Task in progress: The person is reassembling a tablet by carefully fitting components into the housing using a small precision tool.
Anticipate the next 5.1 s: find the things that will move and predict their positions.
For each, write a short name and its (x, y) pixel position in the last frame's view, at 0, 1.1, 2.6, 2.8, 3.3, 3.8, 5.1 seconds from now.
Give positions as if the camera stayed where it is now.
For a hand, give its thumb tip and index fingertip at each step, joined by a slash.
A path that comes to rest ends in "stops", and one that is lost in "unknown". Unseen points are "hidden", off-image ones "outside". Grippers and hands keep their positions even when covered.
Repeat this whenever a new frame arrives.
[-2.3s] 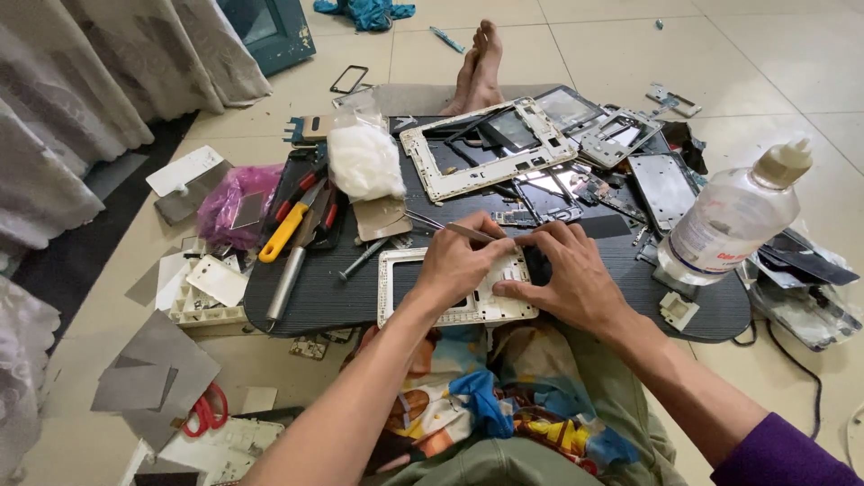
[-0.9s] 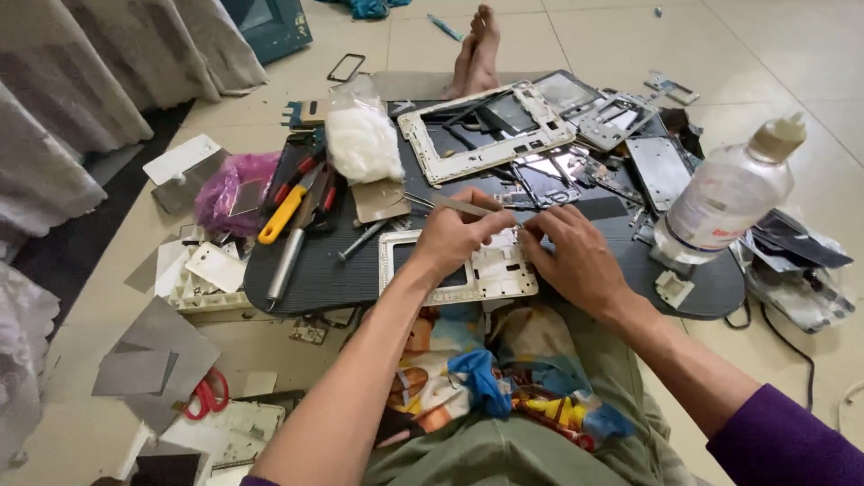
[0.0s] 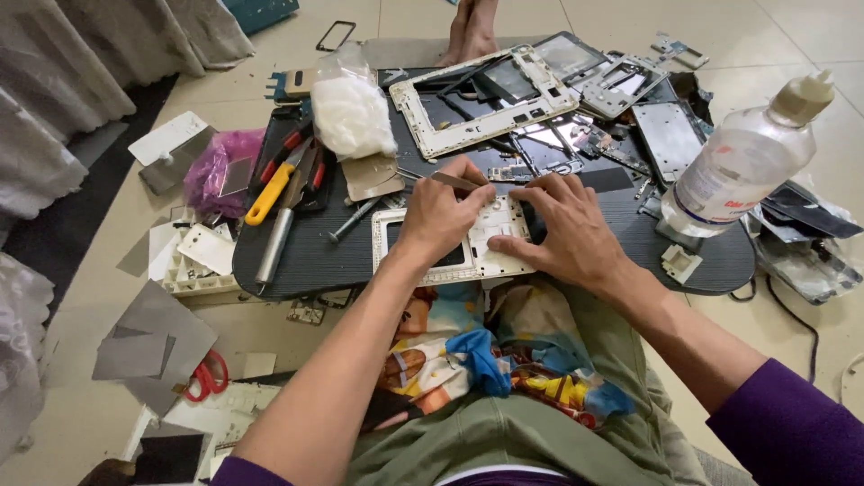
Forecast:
flat metal precision tool: (456, 182) (446, 178) (442, 186) (434, 190) (437, 182) (454, 181) (453, 185)
left hand: (496, 190)/(486, 187) (485, 196)/(478, 192) (482, 193)/(472, 194) (477, 197)/(468, 197) (476, 193)/(469, 191) (495, 195)/(486, 191) (496, 199)/(489, 195)

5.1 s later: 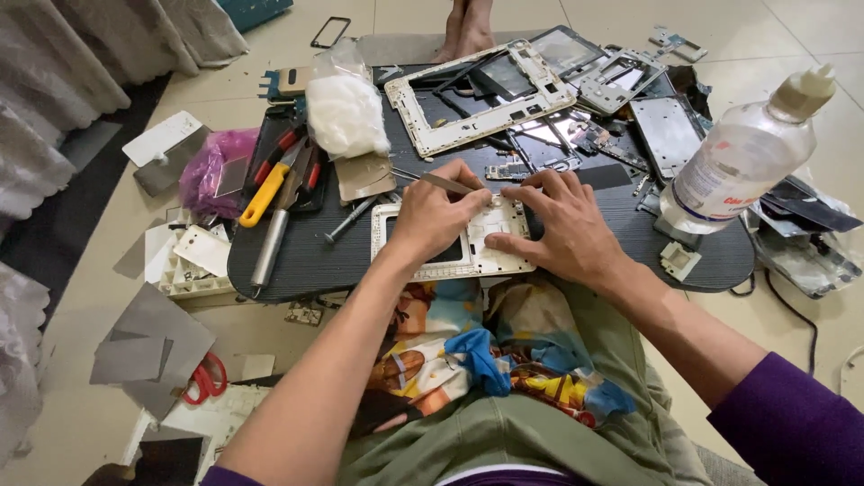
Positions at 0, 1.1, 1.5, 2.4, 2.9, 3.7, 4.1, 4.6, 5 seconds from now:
flat metal precision tool: (448, 184) (451, 184) (449, 184) (447, 184) (458, 175) (457, 177) (469, 183) (462, 196) (461, 195)
left hand: (492, 197)/(485, 194) (491, 193)/(484, 191) (488, 195)/(483, 192) (491, 202)/(484, 196) (504, 184)/(489, 180) (501, 194)/(490, 190) (519, 194)/(503, 192) (516, 203)/(500, 197) (513, 201)/(495, 198)
right hand: (487, 242)/(502, 193) (486, 244)/(501, 194) (486, 244)/(502, 195) (485, 245)/(505, 195) (483, 247)/(515, 195) (486, 249)/(518, 199) (510, 212)/(521, 203) (513, 216)/(518, 207) (514, 212)/(522, 211)

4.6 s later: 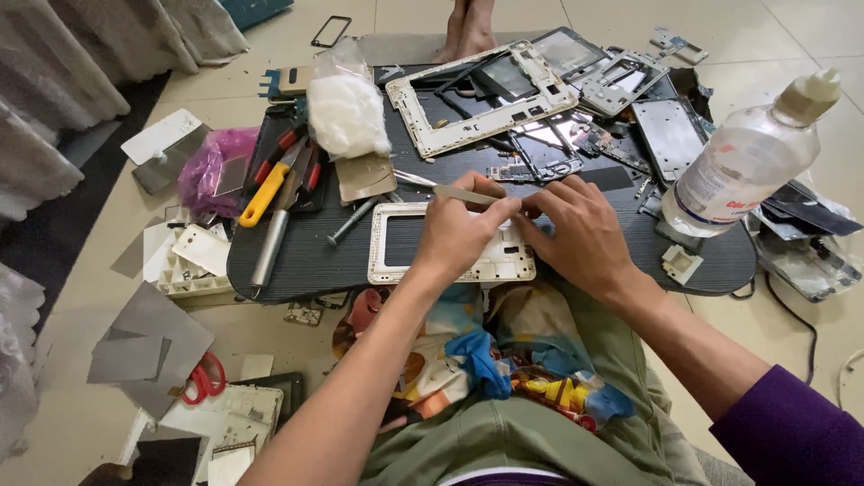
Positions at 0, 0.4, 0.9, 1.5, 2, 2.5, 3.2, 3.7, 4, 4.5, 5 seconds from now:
right hand: (517, 217)/(523, 208) (519, 212)/(526, 212) (515, 214)/(522, 209) (517, 209)/(525, 215) (506, 220)/(524, 210) (491, 246)/(522, 203) (494, 247)/(522, 203) stops

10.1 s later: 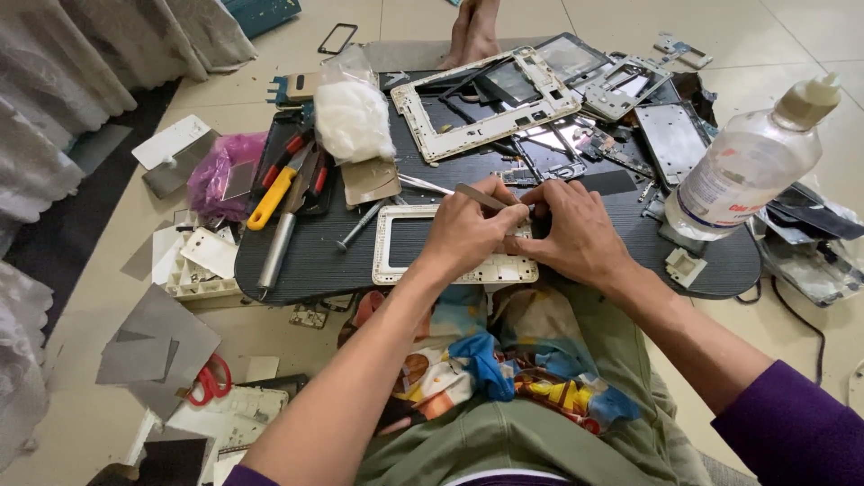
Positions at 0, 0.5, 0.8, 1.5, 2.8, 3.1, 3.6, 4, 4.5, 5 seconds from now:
flat metal precision tool: (483, 198) (473, 191) (468, 190) (465, 186) (465, 187) (462, 186) (466, 188) (472, 191) (477, 196) (467, 190)
left hand: (527, 212)/(516, 210) (521, 201)/(514, 202) (524, 196)/(510, 193) (523, 193)/(507, 191) (524, 194)/(507, 192) (523, 192)/(505, 189) (525, 196)/(508, 191) (512, 199)/(503, 198) (517, 205)/(511, 203) (516, 197)/(505, 197)
right hand: (505, 244)/(525, 201) (520, 218)/(530, 210) (524, 214)/(530, 210) stops

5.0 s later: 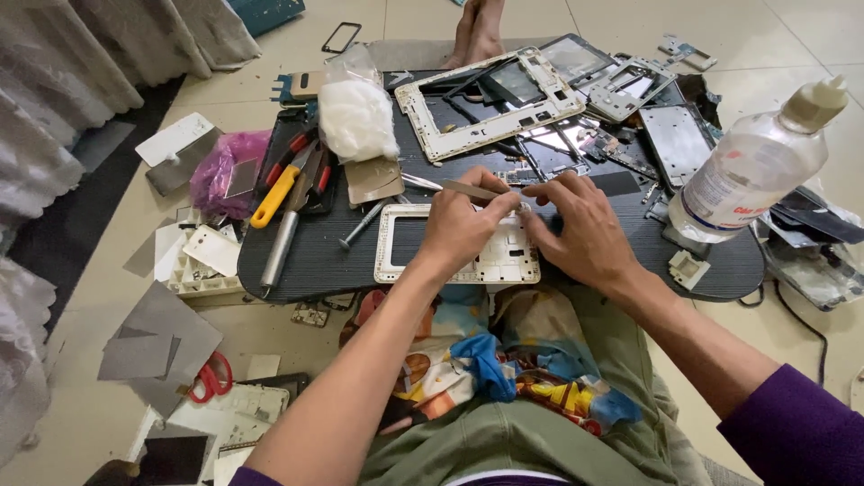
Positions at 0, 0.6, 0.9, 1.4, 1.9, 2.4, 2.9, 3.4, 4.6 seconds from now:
flat metal precision tool: (471, 190) (471, 189) (471, 188) (469, 186) (464, 184) (478, 199) (479, 198) (479, 198) (442, 211)
left hand: (520, 198)/(509, 198) (526, 197)/(511, 192) (526, 198)/(512, 193) (525, 197)/(509, 193) (518, 194)/(504, 191) (527, 204)/(514, 204) (525, 208)/(514, 205) (523, 207)/(515, 208) (487, 223)/(480, 222)
right hand: (526, 212)/(524, 195) (527, 213)/(530, 210) (527, 211)/(531, 209) (528, 212)/(530, 209) (525, 219)/(526, 210) (506, 242)/(522, 201) stops

